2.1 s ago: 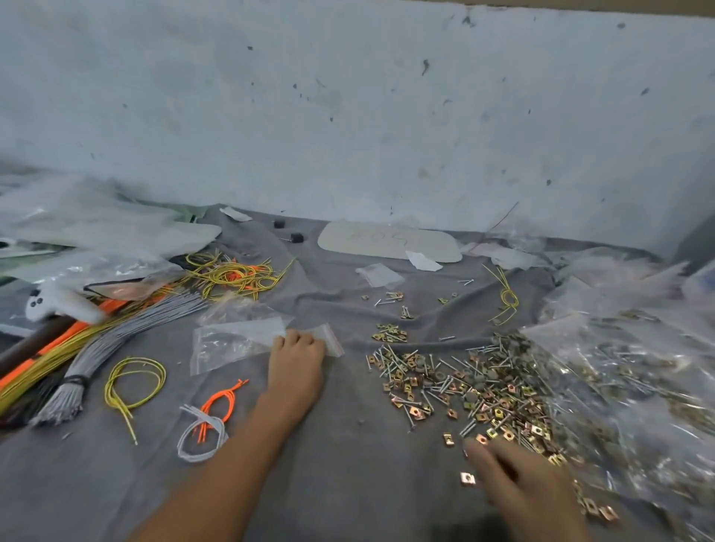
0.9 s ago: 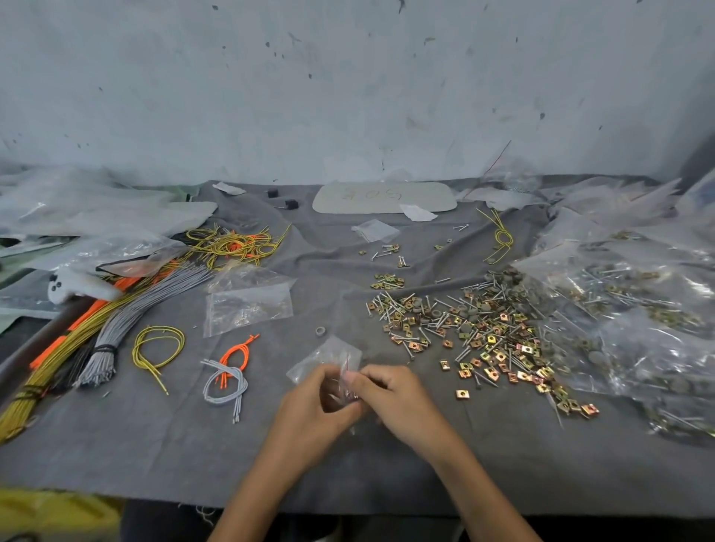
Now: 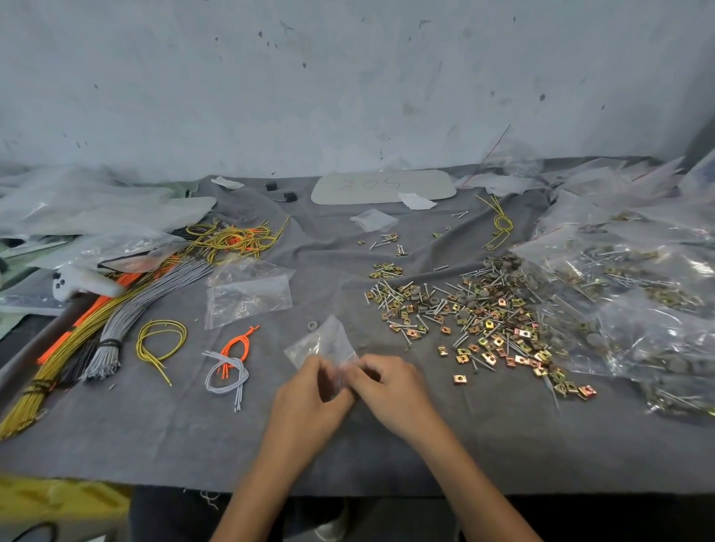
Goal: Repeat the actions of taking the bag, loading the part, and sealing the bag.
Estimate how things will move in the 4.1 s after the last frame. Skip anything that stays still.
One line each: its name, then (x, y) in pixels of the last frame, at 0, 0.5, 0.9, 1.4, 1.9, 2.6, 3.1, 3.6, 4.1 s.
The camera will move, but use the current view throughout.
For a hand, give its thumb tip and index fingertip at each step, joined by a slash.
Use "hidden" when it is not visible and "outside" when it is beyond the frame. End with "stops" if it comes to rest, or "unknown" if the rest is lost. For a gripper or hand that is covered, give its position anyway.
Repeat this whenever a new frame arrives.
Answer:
small clear zip bag: (324, 351) (304, 368) (278, 366) (281, 368) (314, 350) stops
grey ring washer: (313, 325) (313, 325) (313, 325) (342, 335) (402, 354) stops
left hand: (353, 386)/(330, 386) (328, 388)/(325, 367) (295, 385)/(300, 371) (301, 380)/(310, 364) (346, 352)/(352, 338) (340, 356)/(351, 340) (339, 356)/(350, 340) (343, 354)/(353, 343) (341, 358)/(355, 344)
right hand: (347, 367)/(347, 379) (346, 365)/(328, 348) (337, 332)/(319, 318) (344, 336)/(343, 332) (441, 345)/(427, 332) (464, 338)/(454, 337) (458, 329)/(463, 334) (355, 358)/(360, 357) (347, 363)/(346, 354)

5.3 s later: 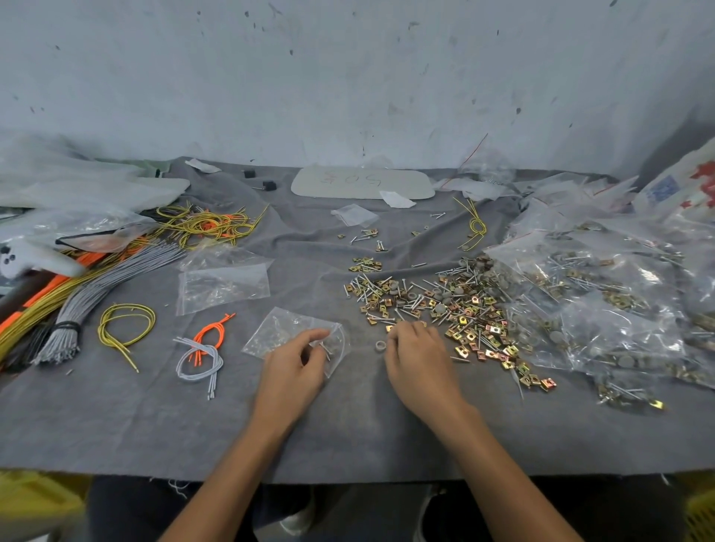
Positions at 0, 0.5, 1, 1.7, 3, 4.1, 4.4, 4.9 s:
silver screw: hidden (393, 362) (330, 353) hidden hidden hidden hidden hidden
silver screw: hidden hidden hidden hidden hidden (372, 333) (332, 354) hidden
right hand: (391, 335)/(392, 340) (390, 366)/(400, 371) (340, 355)/(348, 356) (382, 314)/(378, 313) (331, 354)/(321, 341) (384, 339)/(386, 342) (335, 356)/(337, 356) (336, 366)/(326, 357)

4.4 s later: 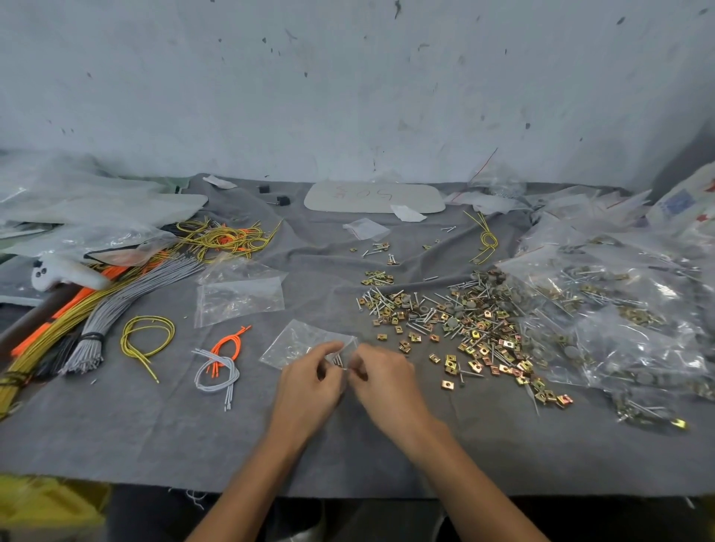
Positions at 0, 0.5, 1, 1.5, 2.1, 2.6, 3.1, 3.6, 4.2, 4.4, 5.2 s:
square brass clip nut: (404, 346) (404, 346) (404, 346) (402, 345) (368, 353) (336, 360) hidden hidden hidden hidden hidden
square brass clip nut: (382, 336) (382, 336) (382, 336) (382, 336) (382, 336) (382, 336) (379, 335) (339, 358) hidden hidden hidden
right hand: (349, 369)/(350, 369) (350, 379)/(340, 370) (423, 337)/(418, 337) (401, 344)/(401, 344) (344, 359)/(336, 354) (344, 364)/(337, 358) (385, 328)/(381, 326) (348, 359)/(340, 353) (385, 335)/(380, 332) (391, 323)/(394, 313) (404, 314)/(398, 319)

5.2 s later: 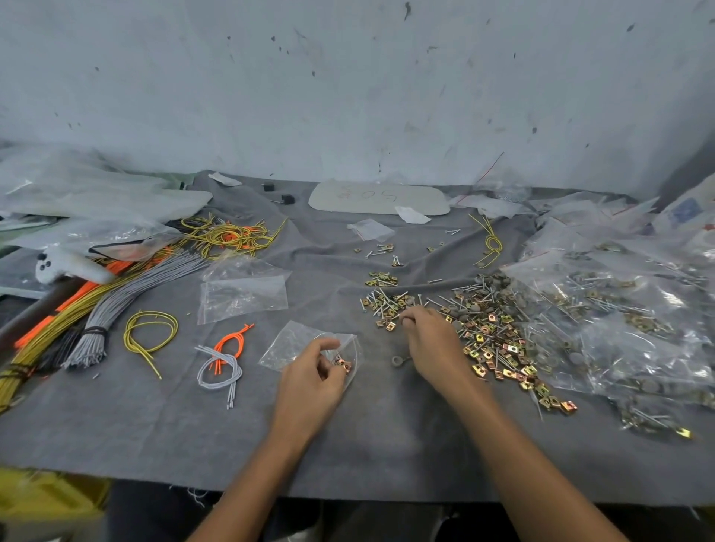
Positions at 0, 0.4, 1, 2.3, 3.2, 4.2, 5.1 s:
right hand: (409, 317)/(403, 321) (367, 357)/(359, 348) (360, 362)/(351, 349) (446, 366)/(449, 365) (351, 369)/(351, 360) (352, 365)/(351, 360) (382, 360)/(378, 357)

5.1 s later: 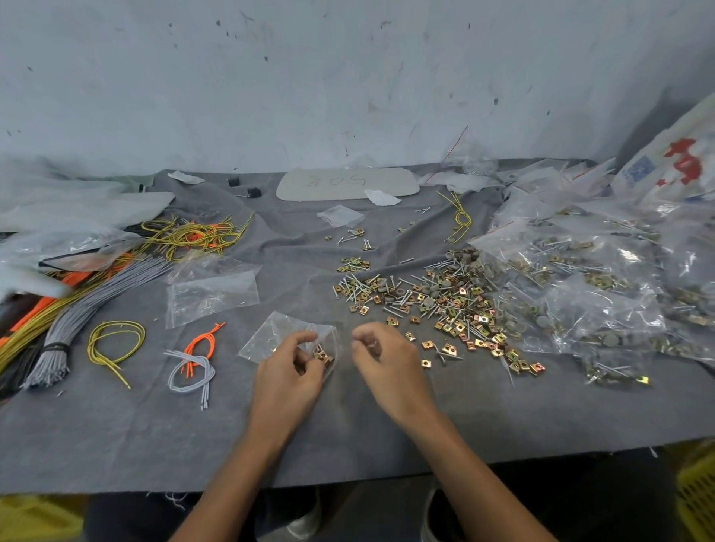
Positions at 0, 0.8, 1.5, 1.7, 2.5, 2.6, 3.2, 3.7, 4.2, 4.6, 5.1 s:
right hand: (354, 343)/(349, 341) (348, 335)/(347, 332) (323, 362)/(314, 352) (369, 321)/(361, 315) (428, 282)/(427, 286) (429, 281)/(427, 280) (431, 295)/(420, 278) (428, 290)/(421, 281) (344, 320)/(347, 330) (322, 349)/(322, 342) (323, 353)/(311, 342)

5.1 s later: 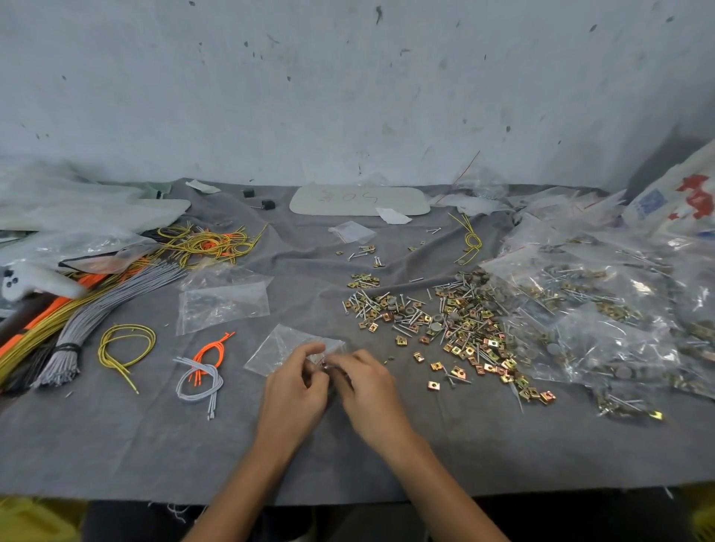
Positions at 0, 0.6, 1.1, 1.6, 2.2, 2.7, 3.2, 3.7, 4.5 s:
small clear zip bag: (293, 352) (293, 352) (291, 351) (297, 353) (299, 354) (292, 351) (287, 355) (294, 356) (339, 396)
left hand: (320, 374)/(329, 347) (321, 374)/(329, 346) (319, 372)/(326, 345) (317, 369)/(327, 347) (316, 368)/(327, 348) (319, 369)/(327, 347) (326, 374)/(325, 347) (328, 394)/(323, 393) (332, 332)/(328, 346)
right hand: (332, 369)/(320, 357) (333, 377)/(323, 371) (337, 374)/(318, 360) (434, 325)/(429, 317) (437, 297)/(432, 295) (336, 363)/(329, 361) (339, 374)/(325, 362) (361, 351)/(357, 345) (331, 347)/(335, 334)

